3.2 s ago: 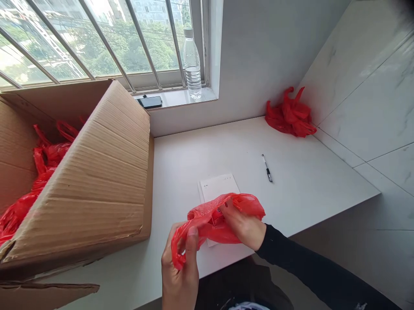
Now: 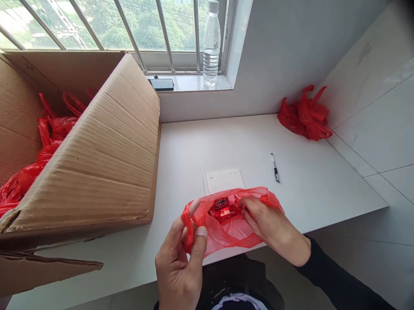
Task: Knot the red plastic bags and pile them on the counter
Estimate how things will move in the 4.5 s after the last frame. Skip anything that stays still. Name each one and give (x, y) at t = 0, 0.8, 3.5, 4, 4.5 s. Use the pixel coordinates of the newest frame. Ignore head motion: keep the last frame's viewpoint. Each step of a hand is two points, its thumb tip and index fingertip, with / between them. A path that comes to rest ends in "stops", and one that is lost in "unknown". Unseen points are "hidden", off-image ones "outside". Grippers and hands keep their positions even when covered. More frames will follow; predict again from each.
red plastic bag: (228, 220) (230, 221) (227, 244) (228, 239) (221, 243)
left hand: (204, 228)/(195, 207) (213, 233)/(204, 209) (227, 216)/(243, 226) (218, 228)/(229, 220) (201, 246)/(205, 222)
right hand: (247, 210)/(240, 210) (240, 215)/(232, 210) (249, 225)/(246, 229) unknown

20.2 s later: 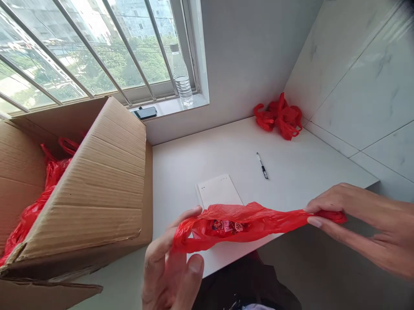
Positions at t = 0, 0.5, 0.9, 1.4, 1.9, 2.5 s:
red plastic bag: (236, 226) (213, 228) (211, 231) (201, 234) (209, 232) (210, 230)
left hand: (194, 250)/(184, 233) (226, 220)/(212, 192) (198, 205)/(210, 201) (203, 225)/(204, 225) (194, 226)/(200, 208) (197, 247)/(190, 224)

